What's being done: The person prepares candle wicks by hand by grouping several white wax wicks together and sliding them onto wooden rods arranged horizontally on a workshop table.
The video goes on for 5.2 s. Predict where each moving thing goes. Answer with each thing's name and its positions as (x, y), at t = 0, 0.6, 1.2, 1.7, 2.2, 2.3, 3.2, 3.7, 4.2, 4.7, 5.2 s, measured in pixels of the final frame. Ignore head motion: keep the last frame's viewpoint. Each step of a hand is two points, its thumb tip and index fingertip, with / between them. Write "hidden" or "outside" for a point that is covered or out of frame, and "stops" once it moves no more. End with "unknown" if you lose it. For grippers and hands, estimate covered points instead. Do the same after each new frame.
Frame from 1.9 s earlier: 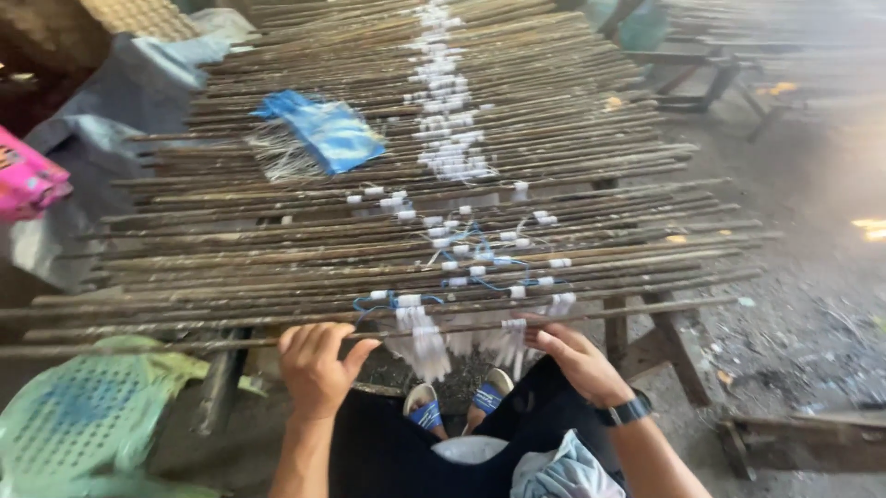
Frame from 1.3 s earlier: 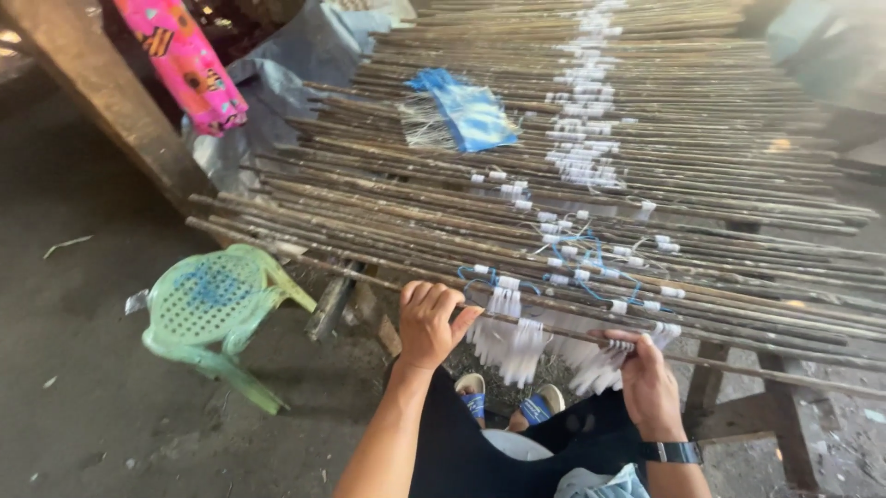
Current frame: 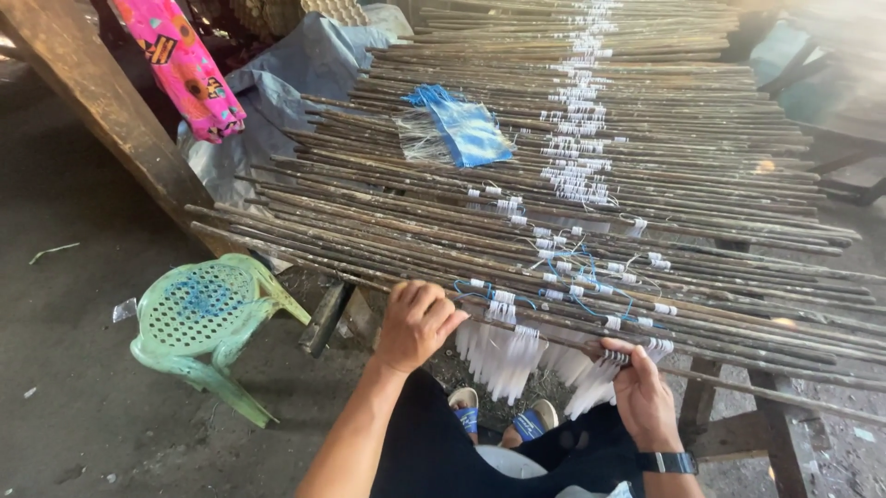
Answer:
white string: hidden hidden hidden hidden hidden hidden hidden hidden (481, 336) (502, 367) (445, 361)
left hand: (468, 309)/(442, 315) (473, 313)/(454, 303) (469, 310)/(451, 303) (464, 306)/(451, 304) (458, 309)/(451, 309) (459, 310)/(450, 312) (450, 309)/(445, 311) (446, 315)/(445, 311) (501, 350)/(493, 353) (515, 387)/(516, 398) (466, 401)/(461, 400)
right hand: (640, 348)/(605, 344) (638, 343)/(598, 342) (635, 338)/(585, 335) (636, 359)/(611, 370) (618, 373)/(597, 344) (637, 355)/(598, 344) (627, 383)/(613, 369) (613, 370)/(612, 358) (614, 364)/(609, 353) (616, 367)/(610, 356) (593, 381)/(602, 353)

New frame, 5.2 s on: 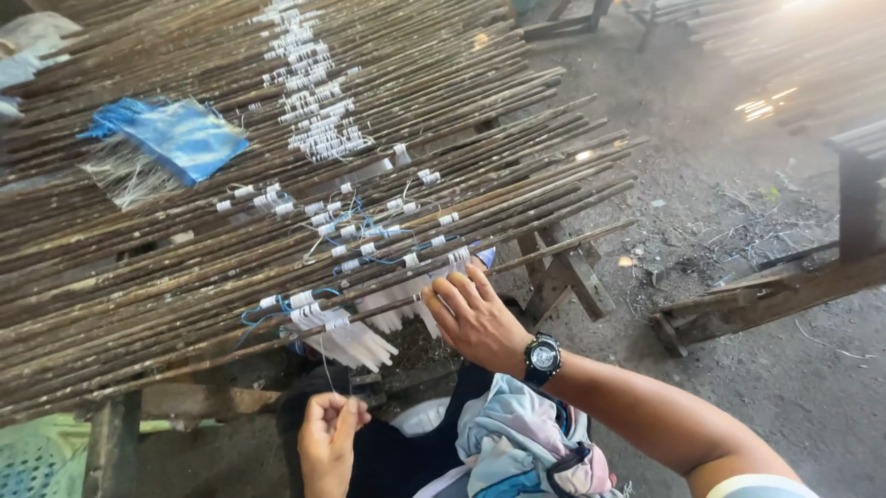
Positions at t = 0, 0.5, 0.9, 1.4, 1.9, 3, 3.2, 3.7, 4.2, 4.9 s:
dark wooden rod with white wicks: (332, 325) (304, 333) (315, 334) (315, 334) (327, 326) stops
white string: (328, 371) (337, 359) (330, 342) (312, 318) (311, 334) (320, 323) (320, 323) (320, 323) (320, 323) hidden
left hand: (351, 403)/(346, 406) (335, 387)/(332, 395) (312, 372)/(318, 377) (267, 318)/(263, 324) (254, 340)/(253, 345) (250, 223)/(248, 217) (244, 220)/(238, 214) (247, 216)/(245, 215) (231, 228)/(224, 215) (250, 195)/(244, 186)
right hand: (435, 318)/(425, 291) (444, 304)/(433, 284) (368, 339)/(369, 316) (344, 347)/(347, 331) (456, 282)/(450, 275) (421, 157)/(433, 153) (422, 149)/(432, 148) (424, 146)/(437, 147) (431, 154)/(436, 139) (425, 150)/(436, 143)

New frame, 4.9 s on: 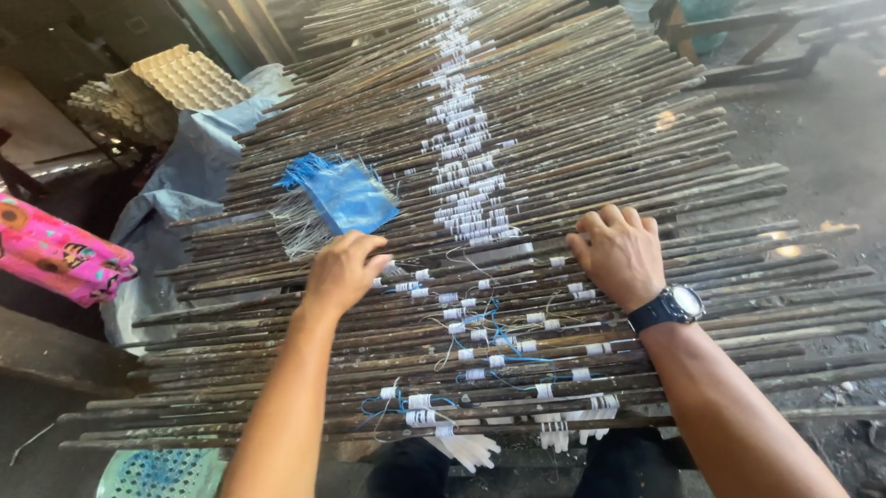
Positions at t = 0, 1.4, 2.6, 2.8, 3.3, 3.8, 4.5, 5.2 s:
dark wooden rod with white wicks: (443, 430) (443, 430) (446, 425) (446, 422) (439, 391) (422, 358) (446, 375) (446, 375)
light brown wooden rod: hidden (468, 239) (37, 235) (204, 345) outside (404, 490) (463, 432) (476, 418)
large bunch of white wax wicks: hidden (482, 242) (281, 307) (285, 462) outside outside (464, 462) (488, 446)
left hand: (388, 259)/(385, 247) (415, 258)/(412, 244) (29, 250)/(6, 213) (48, 418)/(31, 403) outside outside/(292, 464) (396, 429)/(383, 424) (413, 426)/(410, 415)
right hand: (569, 238)/(584, 230) (542, 254)/(549, 243) (449, 419)/(430, 366) (437, 423)/(426, 401) (424, 399)/(409, 384) (432, 387)/(406, 368) (560, 461)/(544, 404) (572, 417)/(546, 398)

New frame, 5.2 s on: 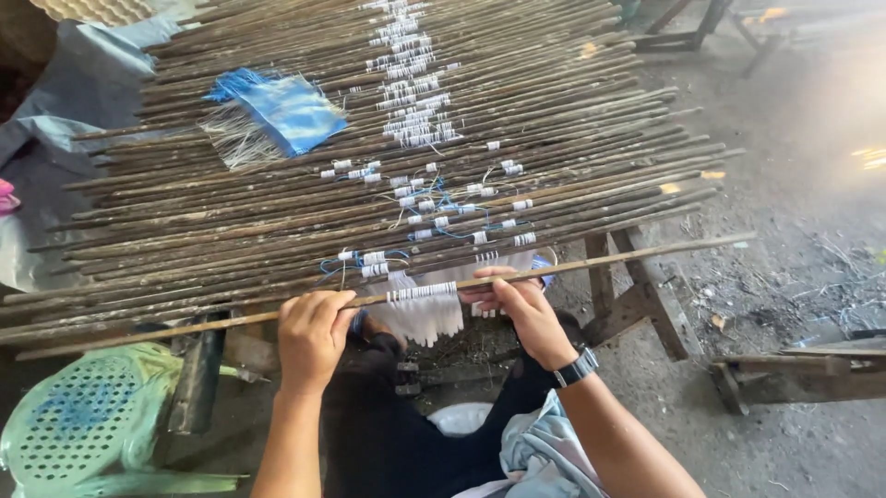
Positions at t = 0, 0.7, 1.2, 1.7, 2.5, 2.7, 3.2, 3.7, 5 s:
light brown wooden rod: (415, 292) (436, 301) (438, 308) (444, 303) (439, 304) (436, 302) stops
large bunch of white wax wicks: (426, 314) (448, 334) stops
small bunch of white wax wicks: hidden hidden hidden hidden (395, 342) (385, 342) (388, 340) (380, 334) (373, 319)
left hand: (357, 306)/(353, 297) (368, 323)/(359, 312) (423, 338)/(418, 333) (430, 332)/(418, 331) (396, 314)/(398, 331) (406, 309)/(399, 325) (419, 317)/(415, 315) (396, 323)/(397, 315) (398, 333)/(387, 335)
right hand: (497, 280)/(475, 272) (458, 329)/(457, 333) (440, 328)/(438, 328) (451, 329)/(452, 320) (428, 318)/(429, 316) (429, 316)/(431, 318) (429, 327)/(430, 311) (439, 327)/(438, 314) (437, 322)/(436, 312)

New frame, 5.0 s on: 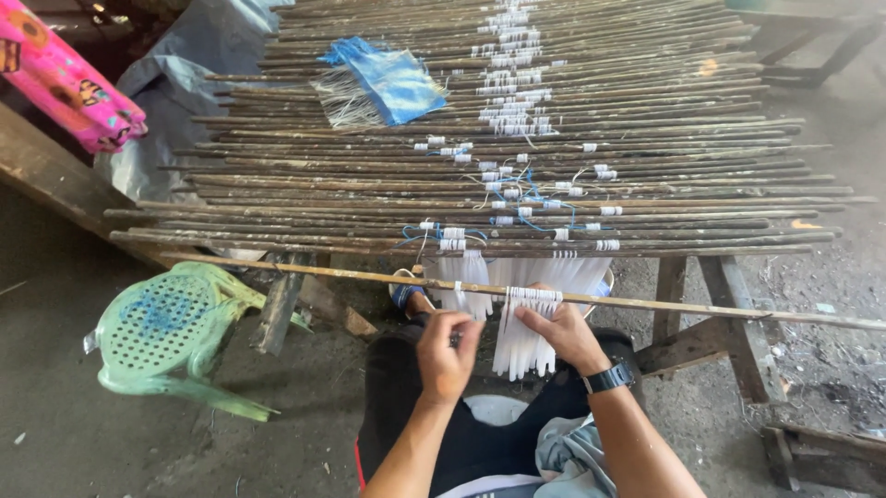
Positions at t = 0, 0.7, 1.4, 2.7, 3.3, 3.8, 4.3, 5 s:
small bunch of white wax wicks: (460, 300) (460, 300) (460, 300) (468, 319) (471, 316) (472, 320) (466, 305) (466, 305)
left hand: (484, 320)/(472, 319) (509, 321)/(502, 311) (490, 315)/(490, 318) (474, 303)/(467, 298) (461, 300)/(467, 302) (469, 302)/(469, 302) (459, 313)/(457, 320) (513, 323)/(508, 314)
right hand: (518, 318)/(519, 308) (517, 314)/(519, 306) (516, 317)/(521, 319) (516, 315)/(520, 314) (518, 315)/(523, 316) (518, 317)/(519, 314) (520, 315)/(514, 309) (529, 326)/(533, 331)

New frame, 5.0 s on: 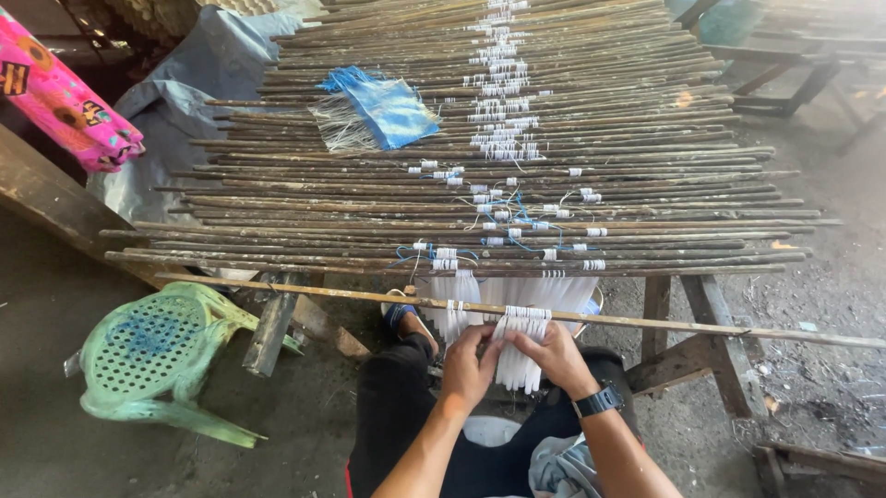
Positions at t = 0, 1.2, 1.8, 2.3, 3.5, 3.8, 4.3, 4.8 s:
left hand: (503, 341)/(498, 332) (501, 338)/(498, 337) (498, 335)/(499, 336) (473, 329)/(480, 329) (499, 340)/(499, 333) (506, 341)/(496, 320) (507, 343)/(498, 334) (506, 340)/(502, 338)

